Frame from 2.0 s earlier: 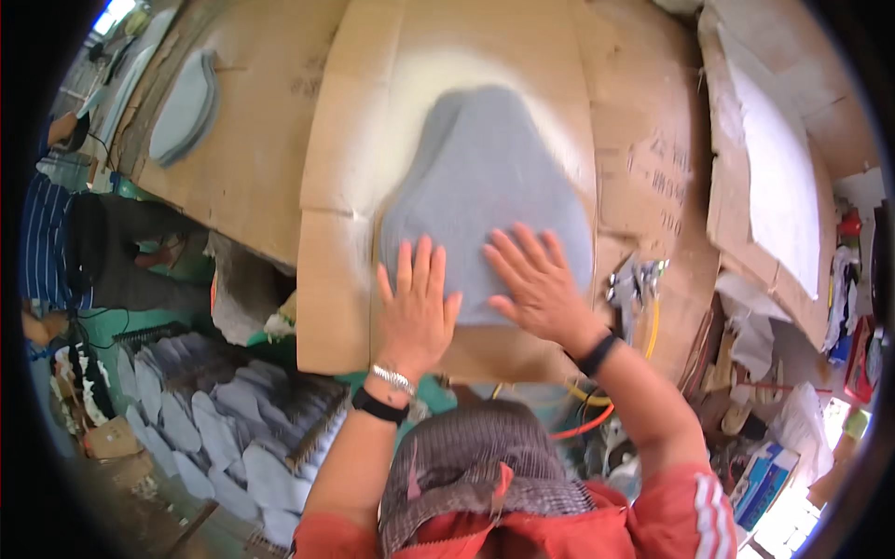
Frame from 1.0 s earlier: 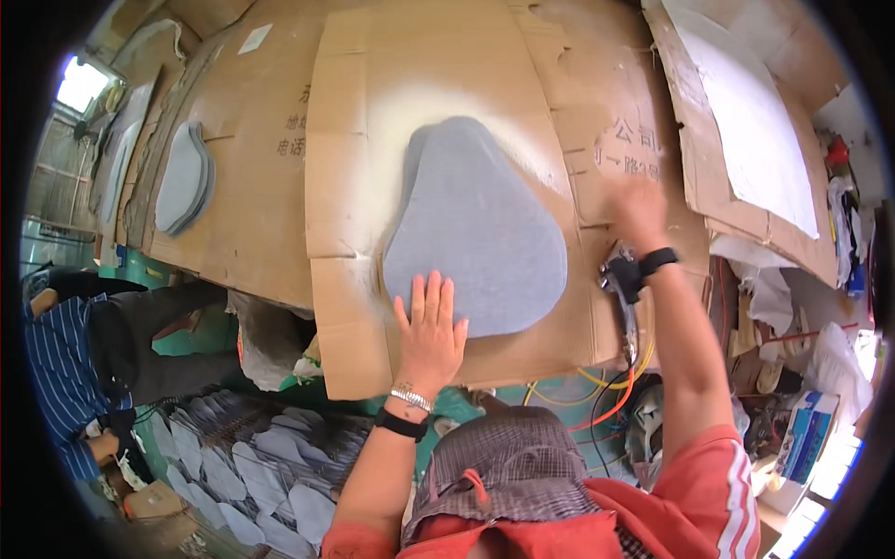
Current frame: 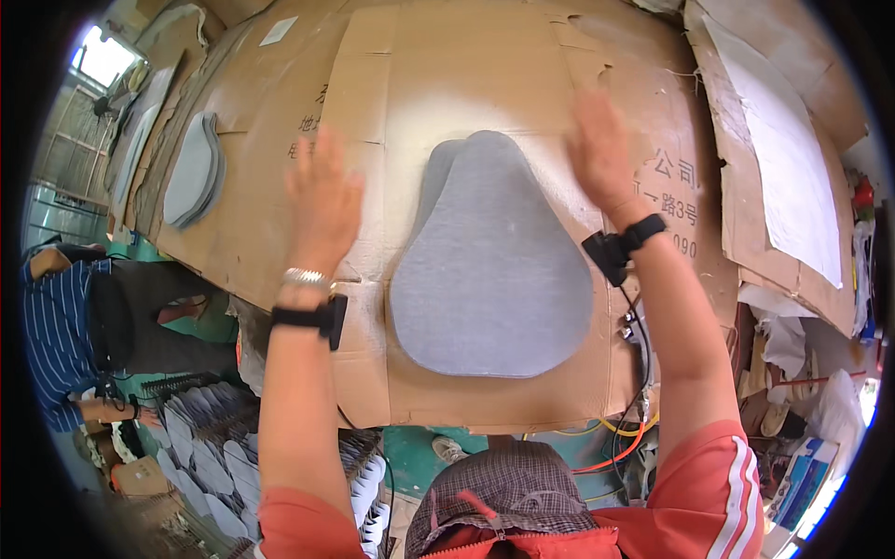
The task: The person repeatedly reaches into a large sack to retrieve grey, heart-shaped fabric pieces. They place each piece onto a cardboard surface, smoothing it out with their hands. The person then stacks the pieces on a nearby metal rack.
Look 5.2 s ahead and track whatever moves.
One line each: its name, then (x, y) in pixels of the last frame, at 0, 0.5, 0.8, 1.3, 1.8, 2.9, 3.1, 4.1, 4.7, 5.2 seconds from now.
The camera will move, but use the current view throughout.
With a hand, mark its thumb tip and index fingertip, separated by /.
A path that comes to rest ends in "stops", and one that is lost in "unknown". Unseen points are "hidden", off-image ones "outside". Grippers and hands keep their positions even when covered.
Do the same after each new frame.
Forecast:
metal spray gun: (633, 333) (633, 333) (633, 333) (633, 333) (633, 333) (633, 333) (633, 333) (633, 333) (633, 333) (683, 353)
left hand: (361, 197)/(343, 152) (395, 203)/(396, 165) (391, 201)/(390, 166) (390, 194)/(366, 181) (356, 177)/(340, 159) (334, 189)/(326, 194) (303, 119)/(298, 115) (401, 364)/(410, 289) (407, 379)/(434, 292) (523, 372)/(505, 322)
right hand: (574, 141)/(577, 107) (550, 192)/(552, 162) (552, 189)/(554, 159) (550, 189)/(551, 161) (550, 188)/(550, 162) (552, 191)/(552, 161) (552, 193)/(553, 163) (783, 331)/(738, 269) (626, 358)/(656, 323) (660, 369)/(684, 328)

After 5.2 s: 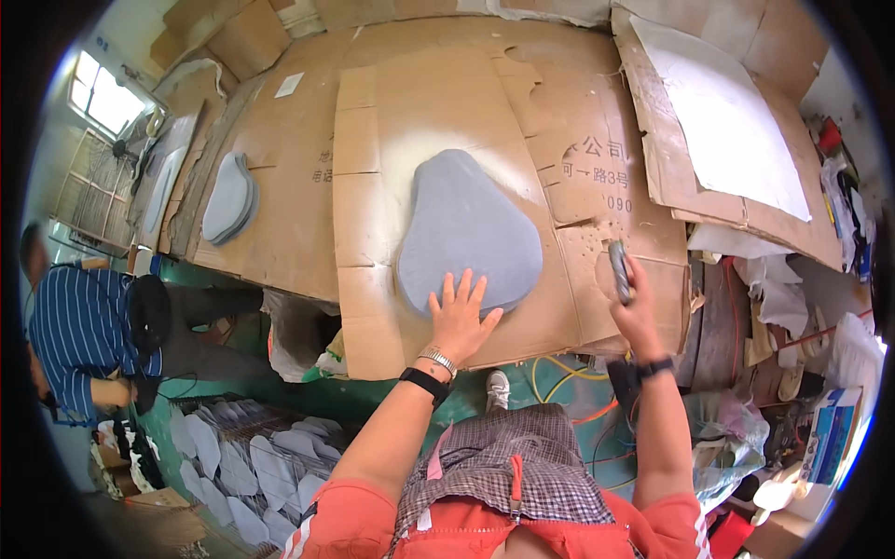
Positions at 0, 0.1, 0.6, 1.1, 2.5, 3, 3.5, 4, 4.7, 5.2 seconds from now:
metal spray gun: (620, 271) (635, 325) (626, 477) outside outside (641, 526) (692, 506) (647, 509) (352, 514) (355, 498)
grey heart-shaped fabric piece: (468, 235) (468, 235) (468, 235) (468, 235) (468, 235) (468, 235) (472, 238) (465, 232) (266, 461) (260, 474)
left hand: (498, 312)/(479, 277) (492, 315)/(475, 279) (441, 352)/(432, 322) (354, 385)/(348, 377) (399, 311)/(399, 301) (423, 285)/(414, 273) (420, 277)/(421, 277) (430, 283)/(420, 265) (275, 482)/(250, 464) (274, 476)/(275, 474)
right hand: (614, 298)/(625, 259) (623, 340)/(633, 298) (637, 454)/(660, 386) (650, 509)/(686, 428) (653, 507)/(688, 424) (649, 490)/(666, 425) (682, 486)/(706, 417) (669, 476)/(686, 409) (429, 472)/(415, 439) (431, 471)/(426, 445)

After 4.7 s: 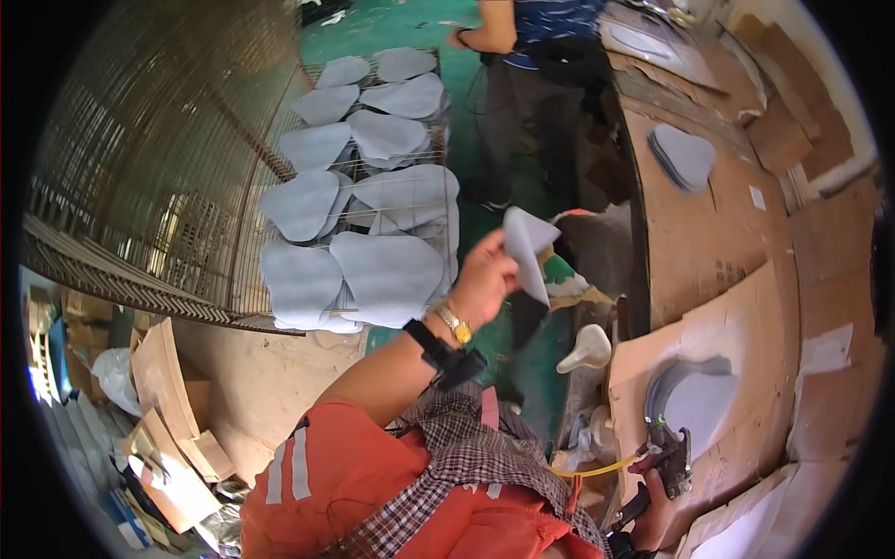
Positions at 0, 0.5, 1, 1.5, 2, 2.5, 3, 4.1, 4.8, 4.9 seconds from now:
metal spray gun: (668, 454) (647, 440) (613, 375) (596, 361) (643, 453) outside outside outside outside outside
grey heart-shaped fabric piece: (529, 249) (410, 179) (413, 194) stops
metal wire rack shelf: (210, 175) (210, 175) (210, 175) (180, 161) (292, 152) (365, 153) stops
left hand: (516, 268)/(523, 227) (423, 204)/(420, 202) (215, 234)/(174, 236) (188, 246)/(142, 267) (389, 315)/(387, 300) (574, 286)/(575, 286) (585, 316)/(590, 310) (655, 367)/(659, 365) (664, 370)/(667, 368) (666, 370)/(668, 367)
right hand: (651, 472)/(660, 450) (622, 461)/(631, 448) (597, 395)/(601, 369) (580, 380)/(586, 356) (626, 463)/(636, 445) outside outside/(655, 555) outside outside outside

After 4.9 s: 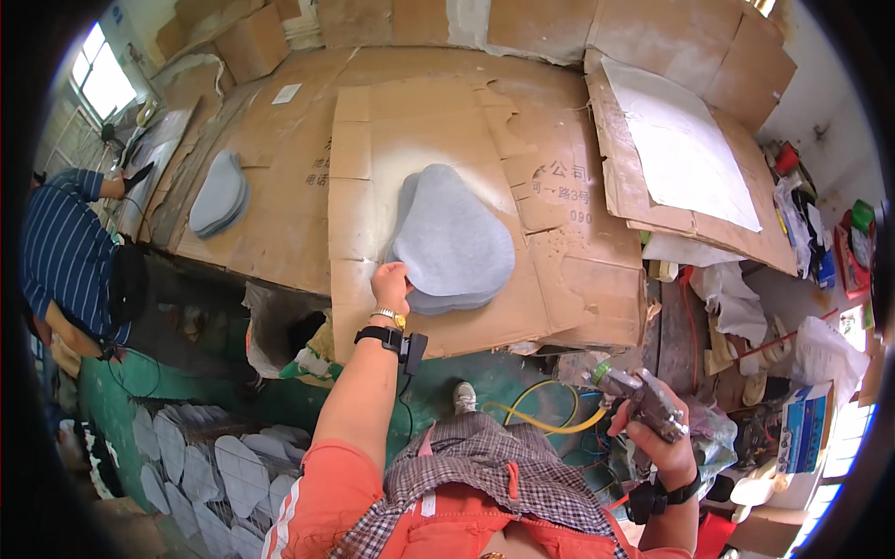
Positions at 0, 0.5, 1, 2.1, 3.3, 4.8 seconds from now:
metal spray gun: (643, 400) (665, 368) (649, 350) (345, 505) (606, 439) (647, 386)
grey heart-shaped fabric piece: (452, 236) (451, 236) (442, 240) outside hidden hidden
left hand: (403, 268)/(403, 261) (416, 280)/(416, 262) (417, 281)/(414, 257) outside (312, 384)/(309, 373) (404, 283)/(397, 271)
right hand: (630, 429)/(633, 373) (649, 396)/(655, 353) (643, 373)/(633, 360) (360, 521)/(353, 507) (588, 467)/(598, 413) (623, 419)/(635, 367)

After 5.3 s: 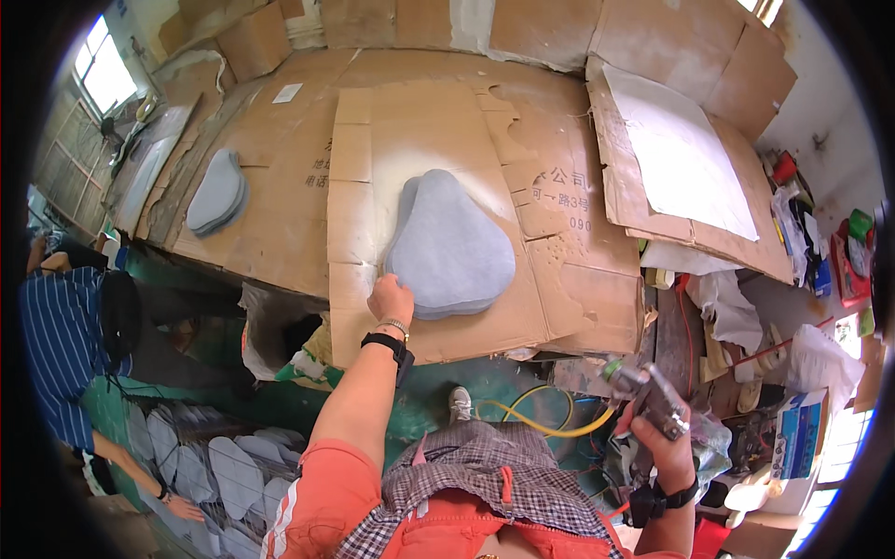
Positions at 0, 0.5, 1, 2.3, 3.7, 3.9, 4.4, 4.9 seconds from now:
metal spray gun: (649, 395) (657, 406) (621, 370) (632, 372) (631, 441) (647, 402) (638, 412) (657, 386)
grey heart-shaped fabric piece: (449, 245) (452, 244) (420, 260) (276, 517) stops
left hand: (400, 287)/(396, 281) (407, 274)/(404, 267) (406, 286)/(402, 265) (285, 431)/(273, 428) (330, 346)/(323, 335) (378, 300)/(377, 294) (400, 288)/(393, 275) (401, 280)/(402, 282)
right hand: (634, 421)/(640, 372) (645, 434)/(647, 385) (616, 396)/(608, 371) (616, 400)/(617, 362) (618, 458)/(627, 414) (625, 435)/(640, 377) (621, 440)/(630, 384) (647, 409)/(650, 371)

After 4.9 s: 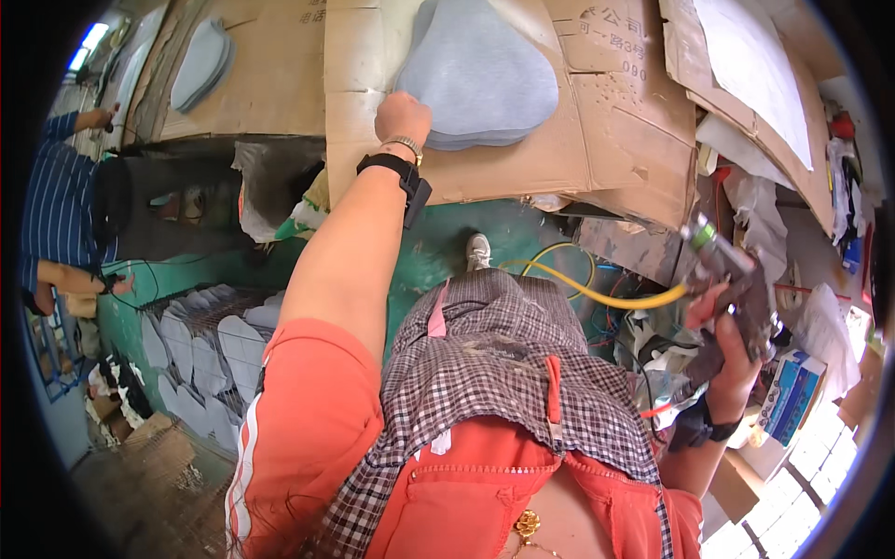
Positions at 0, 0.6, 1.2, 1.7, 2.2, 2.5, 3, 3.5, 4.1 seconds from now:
metal spray gun: (734, 286) (646, 235) (360, 319) (346, 370) (653, 280) (689, 326) (688, 321) (721, 322) (708, 298)
grey heart-shaped fabric piece: (475, 70) (263, 209) (212, 483) (257, 472) (248, 446) stops
left hand: (414, 109)/(414, 110) (286, 167)/(287, 155) (225, 450)/(219, 448) (285, 446)/(291, 442) (219, 327)/(222, 318) (245, 248)/(240, 245) (279, 209)/(268, 204) (295, 191)/(281, 187) (399, 118)/(396, 107)
right hand: (723, 314)/(724, 263) (638, 270)/(627, 224) (379, 346)/(374, 322) (360, 394)/(357, 365) (620, 307)/(623, 280) (665, 355)/(652, 335) (653, 348)/(672, 272) (695, 342)/(710, 291) (689, 330)/(697, 262)

